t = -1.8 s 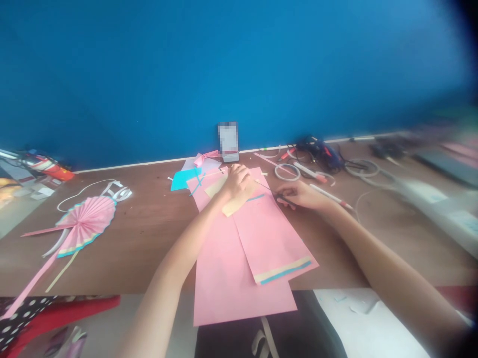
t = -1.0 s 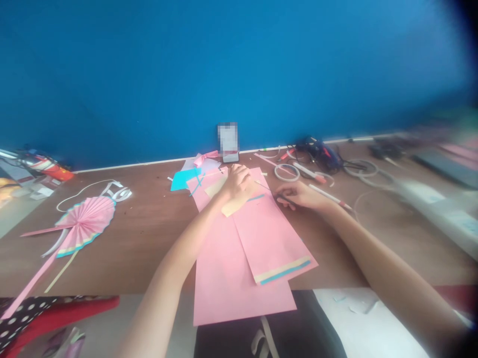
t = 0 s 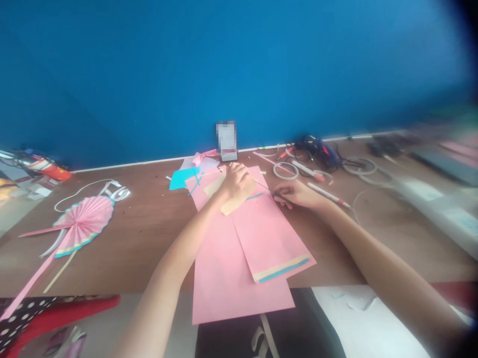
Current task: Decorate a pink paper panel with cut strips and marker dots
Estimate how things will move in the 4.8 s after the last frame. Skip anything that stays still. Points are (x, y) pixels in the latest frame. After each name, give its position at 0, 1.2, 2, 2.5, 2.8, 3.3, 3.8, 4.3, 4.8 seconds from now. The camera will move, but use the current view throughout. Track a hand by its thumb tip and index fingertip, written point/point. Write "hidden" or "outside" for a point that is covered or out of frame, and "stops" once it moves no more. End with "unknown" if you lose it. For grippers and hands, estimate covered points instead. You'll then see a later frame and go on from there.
left hand: (248, 174)/(248, 180) (249, 174)/(248, 181) (249, 174)/(248, 180) (243, 168)/(246, 163) (232, 160)/(230, 165) (224, 163)/(225, 171) (227, 162)/(225, 172) stops

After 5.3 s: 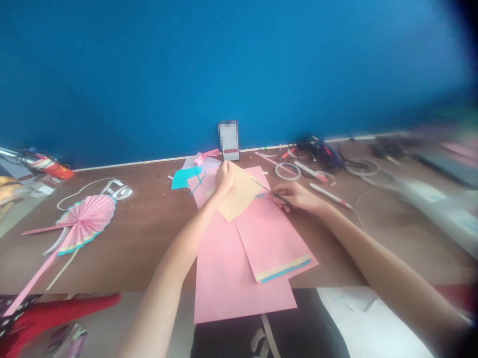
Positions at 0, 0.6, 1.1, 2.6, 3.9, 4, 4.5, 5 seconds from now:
left hand: (230, 163)/(231, 170) (230, 162)/(230, 170) (229, 162)/(228, 170) (233, 163)/(231, 168) (239, 164)/(235, 169) (239, 163)/(236, 169) (241, 163)/(238, 168) (242, 168)/(240, 170)

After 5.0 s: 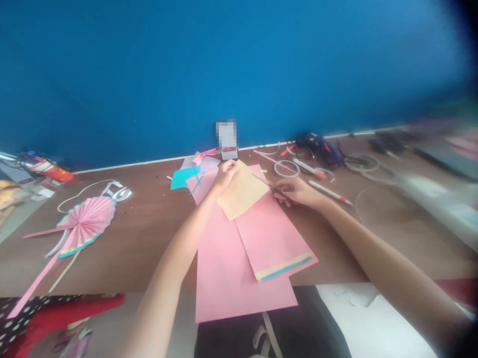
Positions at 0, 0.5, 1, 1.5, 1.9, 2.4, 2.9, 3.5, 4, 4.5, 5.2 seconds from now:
yellow paper sheet: (242, 190) (247, 191) (247, 190) (248, 191) (248, 192) (248, 193) stops
left hand: (240, 166)/(238, 169) (244, 166)/(242, 170) (244, 166)/(242, 170) (245, 167)/(244, 170) (247, 168)/(246, 172) (248, 169)/(246, 174) stops

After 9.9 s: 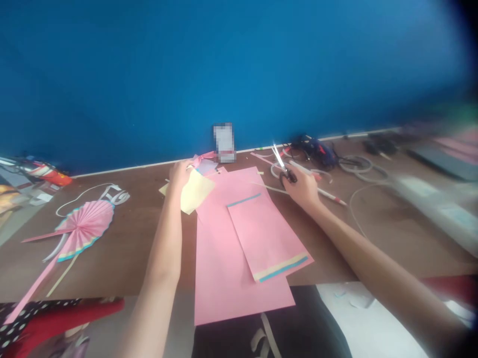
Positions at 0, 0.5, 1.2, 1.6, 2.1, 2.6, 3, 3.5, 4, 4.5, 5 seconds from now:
yellow paper sheet: (212, 197) (187, 193) stops
thin yellow paper strip: (275, 189) (275, 189) (273, 186) (270, 186) (240, 161) (237, 161) (245, 163) (250, 168) (239, 195) (228, 195) (231, 193)
right hand: (284, 178)/(283, 167) (294, 176)/(295, 162) (288, 177)/(287, 168) (283, 178)/(283, 170) (281, 178)/(281, 170) (283, 178)/(286, 167) (298, 178)/(292, 168) (293, 174)/(288, 169) (277, 182)/(270, 174) (281, 181)/(276, 178) (282, 179)/(281, 178)

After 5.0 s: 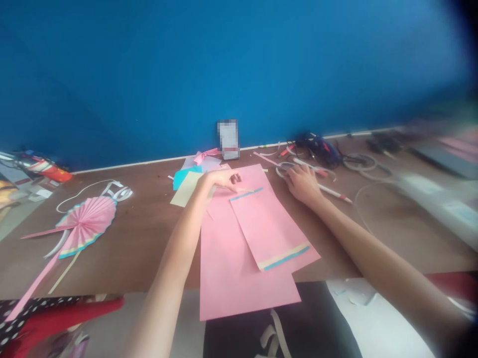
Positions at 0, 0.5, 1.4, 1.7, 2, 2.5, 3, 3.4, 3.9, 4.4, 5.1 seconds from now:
thin yellow paper strip: (236, 190) (233, 188) (226, 184) (226, 184) (226, 184) (226, 184) (226, 184) (226, 184) (226, 184) hidden hidden
white tape roll: (287, 170) (282, 167) (267, 179) (266, 178) (266, 179) (275, 176) (284, 173) (285, 172) (282, 174) (279, 182) (282, 187)
left hand: (236, 193)/(240, 183) (238, 189)/(239, 182) (260, 174)/(262, 181) (260, 174)/(261, 182) (260, 174)/(260, 183) (264, 179)/(263, 169) (285, 187)/(279, 181) (285, 185)/(280, 179) (276, 178)/(274, 181) (264, 182)/(262, 186) (239, 206)/(239, 201)
right hand: (287, 177)/(285, 176) (292, 171)/(288, 173) (279, 183)/(273, 171) (276, 183)/(272, 169) (277, 182)/(274, 176) (282, 179)/(287, 180) (281, 183)/(282, 183) (285, 184)/(279, 178) (279, 180)/(280, 172) (274, 186)/(271, 184) (277, 186)/(272, 186)

